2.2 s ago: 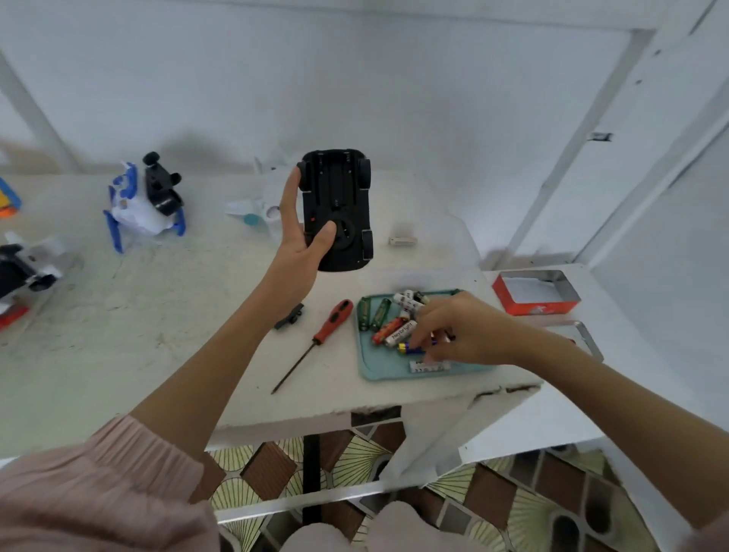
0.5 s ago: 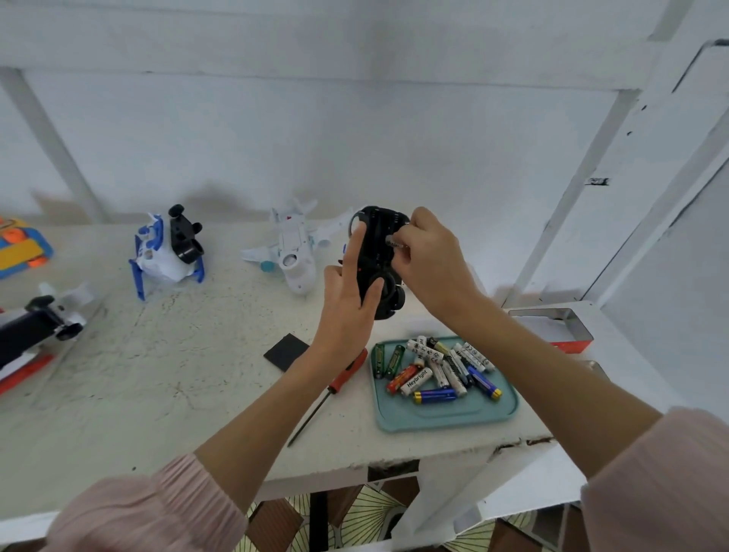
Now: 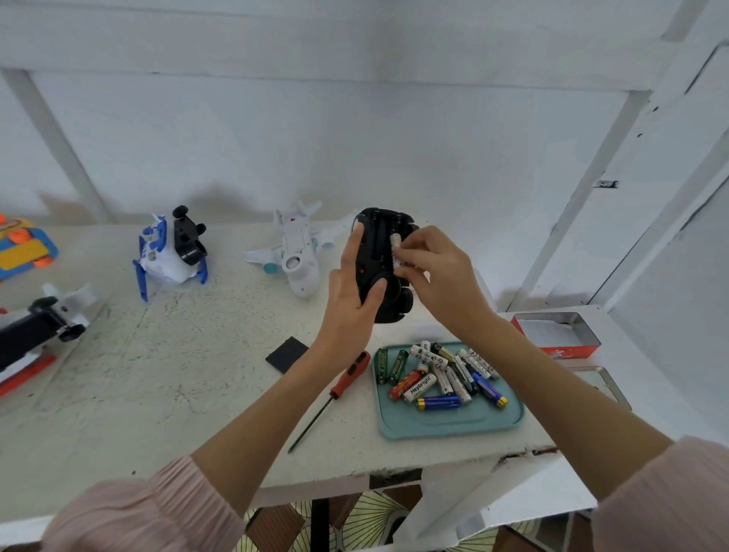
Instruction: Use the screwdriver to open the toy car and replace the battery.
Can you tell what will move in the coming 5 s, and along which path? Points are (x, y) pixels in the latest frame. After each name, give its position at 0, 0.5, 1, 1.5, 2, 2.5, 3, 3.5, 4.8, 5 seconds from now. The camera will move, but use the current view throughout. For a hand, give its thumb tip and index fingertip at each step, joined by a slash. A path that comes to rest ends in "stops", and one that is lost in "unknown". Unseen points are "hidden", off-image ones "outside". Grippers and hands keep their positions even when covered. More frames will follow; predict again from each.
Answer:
white toy police car with black underside: (384, 264) (386, 269) (395, 271) (392, 279) stops
blue AA battery with yellow tip: (439, 402) (439, 402) (439, 402) (437, 403) (430, 321) (401, 233) (395, 254) stops
white AA battery with black lettering: (419, 387) (419, 387) (419, 387) (419, 387) (419, 387) (419, 387) (419, 387) (419, 387) (418, 363) (428, 292)
left hand: (383, 276)/(360, 222) (386, 279)/(366, 225) (397, 281)/(375, 225) (390, 290)/(366, 240) (393, 290)/(365, 237) (389, 292)/(369, 247) stops
right hand: (400, 264)/(396, 254) (401, 257)/(397, 242) (414, 263)/(410, 257) (445, 418)/(439, 404) (431, 327)/(414, 308) (389, 239)/(398, 228) (393, 243)/(398, 244) (413, 259)/(415, 261) (422, 367)/(401, 346) (427, 291)/(419, 269)

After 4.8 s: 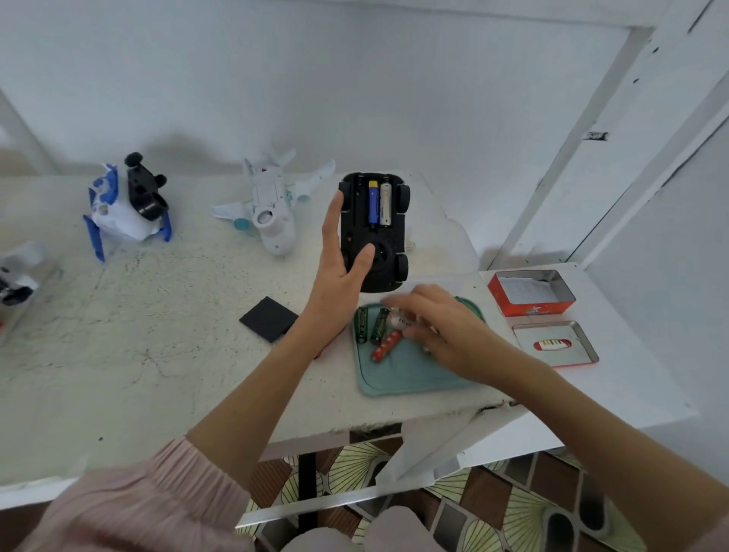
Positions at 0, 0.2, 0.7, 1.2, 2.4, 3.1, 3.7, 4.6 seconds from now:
white toy police car with black underside: (374, 232) (373, 231) (369, 233) (373, 235) (368, 234) (168, 273) (176, 283) (241, 278)
white AA battery: (386, 204) (386, 201) hidden hidden hidden (166, 239) (177, 251) hidden
blue AA battery with yellow tip: (374, 203) (373, 199) (374, 193) (375, 188) (369, 200) (143, 244) (154, 255) hidden
white AA battery with black lettering: (399, 320) (410, 245) (365, 195) (364, 200) (356, 202) (136, 249) (147, 259) hidden
black battery cover: (269, 319) (269, 319) (269, 319) (269, 319) (269, 319) (258, 319) (266, 297) (227, 249)
left hand: (370, 244)/(342, 193) (369, 244)/(345, 192) (371, 250)/(344, 195) (377, 252)/(349, 190) (364, 249)/(342, 187) (174, 287)/(106, 244) (183, 296)/(122, 256) (248, 290)/(195, 244)
right hand: (402, 323)/(381, 302) (409, 244)/(401, 220) (376, 200)/(375, 197) (363, 219)/(368, 220) (367, 206)/(362, 188) (269, 316)/(263, 292) (287, 290)/(280, 286) (264, 262)/(258, 244)

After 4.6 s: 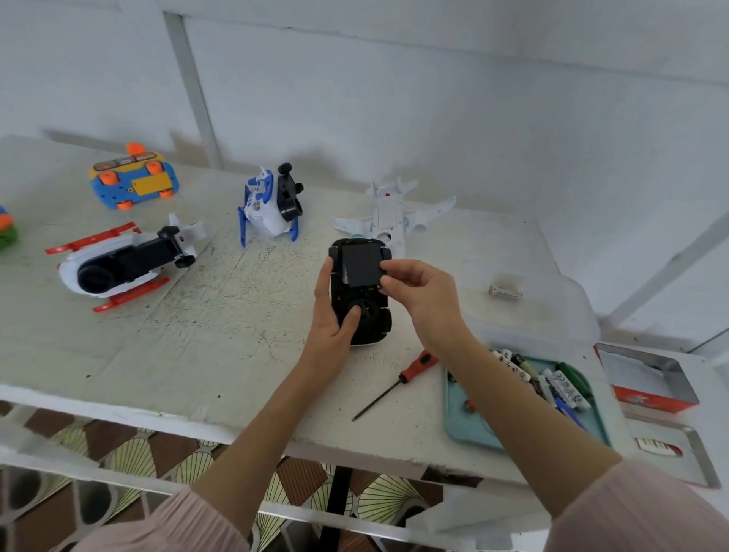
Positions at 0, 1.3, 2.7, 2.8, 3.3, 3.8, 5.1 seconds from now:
red-handled screwdriver: (404, 377) (404, 377) (404, 360) (406, 330) (424, 306) (420, 304) (404, 273)
right hand: (382, 281)/(381, 264) (381, 283)/(374, 265) (411, 360)/(403, 354) (413, 337)/(406, 328) (428, 308)/(431, 310) (424, 308)/(425, 310) (403, 268)/(413, 250)

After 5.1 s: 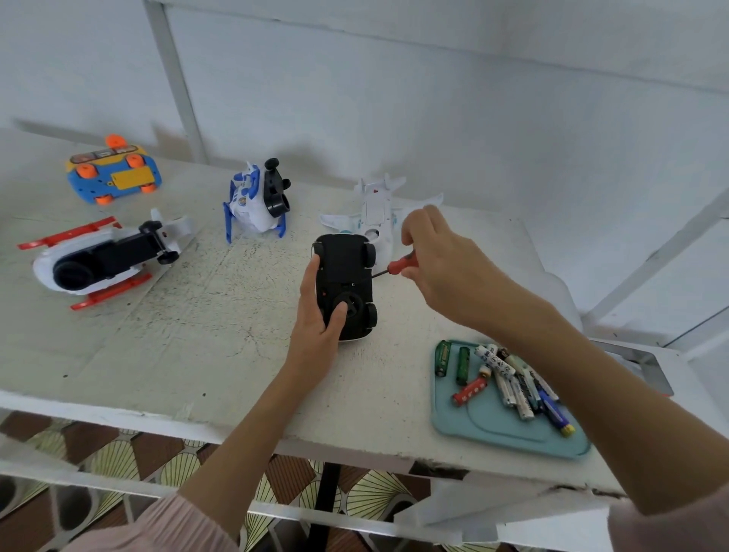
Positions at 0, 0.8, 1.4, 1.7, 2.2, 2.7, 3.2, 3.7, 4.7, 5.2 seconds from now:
red-handled screwdriver: (392, 269) (389, 276) (389, 274) (392, 274) (388, 275) (384, 276) (373, 275) (380, 276) (394, 288) (413, 360)
right hand: (391, 264)/(401, 245) (386, 266)/(405, 262) (388, 259)/(410, 255) (387, 267)/(410, 253) (386, 271)/(402, 254) (369, 271)/(394, 250) (368, 256)/(403, 256) (379, 269)/(389, 253) (388, 270)/(416, 297) (421, 353)/(411, 352)

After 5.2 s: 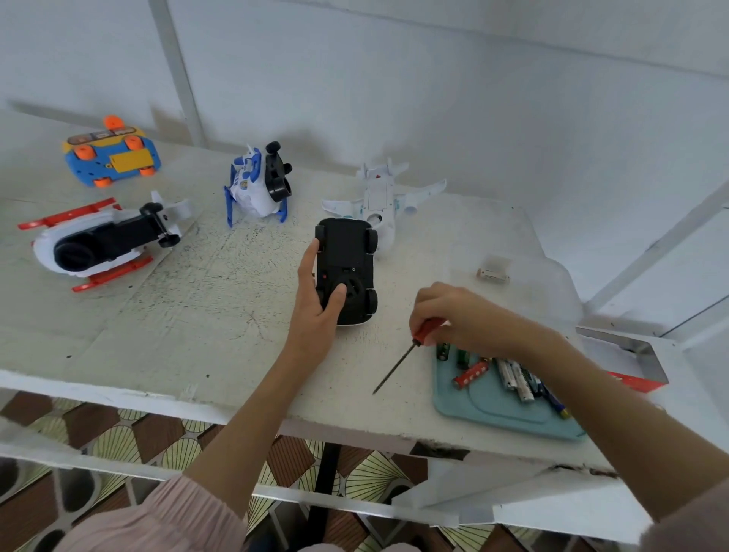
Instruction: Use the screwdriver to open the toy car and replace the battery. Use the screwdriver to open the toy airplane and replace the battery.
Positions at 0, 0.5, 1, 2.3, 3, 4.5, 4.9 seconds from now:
white toy police car with black underside: (345, 272) (349, 272) (332, 254) (289, 282) stops
red-handled screwdriver: (417, 341) (408, 345) (360, 330) stops
white toy airplane: (379, 203) (379, 203) hidden hidden hidden (388, 191) (418, 135)
left hand: (343, 280)/(320, 236) (347, 281)/(325, 236) (328, 278)/(298, 232) (303, 318)/(254, 267) (310, 315)/(259, 272) (387, 208)/(359, 189) (433, 183)/(396, 121)
right hand: (423, 337)/(413, 335) (425, 327)/(398, 329) (338, 214)/(340, 190) (291, 256)/(283, 239) (293, 252)/(284, 228) (406, 208)/(416, 192) (444, 160)/(452, 135)

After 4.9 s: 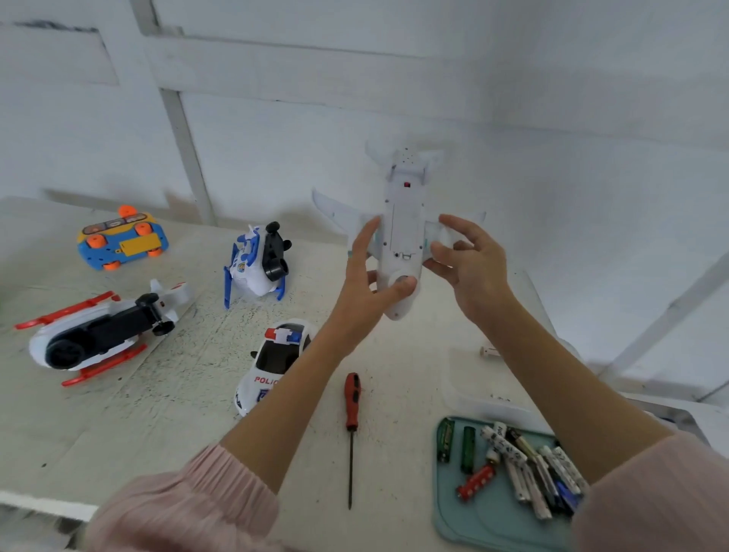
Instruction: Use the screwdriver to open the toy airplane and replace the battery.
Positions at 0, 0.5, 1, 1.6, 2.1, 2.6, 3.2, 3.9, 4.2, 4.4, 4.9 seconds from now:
red-handled screwdriver: (352, 427) (352, 427) (351, 428) (402, 350) (454, 341) (442, 354) (433, 351) (423, 343) stops
white toy airplane: (403, 228) (359, 240) (274, 257) (336, 267) (377, 302) (378, 315) (376, 316) (366, 317) stops
left hand: (420, 274)/(380, 215) (388, 294)/(338, 212) (318, 305)/(249, 229) (379, 312)/(321, 243) (401, 354)/(363, 286) (404, 366)/(368, 299) (407, 363)/(368, 292) (406, 360)/(356, 303) (401, 362)/(359, 301) (403, 361)/(353, 298) (402, 362)/(352, 299)
right hand: (432, 247)/(438, 222) (419, 264)/(414, 237) (354, 409)/(334, 405) (410, 361)/(412, 352) (455, 345)/(454, 328) (443, 354)/(438, 343) (431, 323)/(445, 339) (426, 341)/(427, 337) (433, 322)/(447, 348) (420, 337)/(425, 327) (416, 315)/(455, 339)

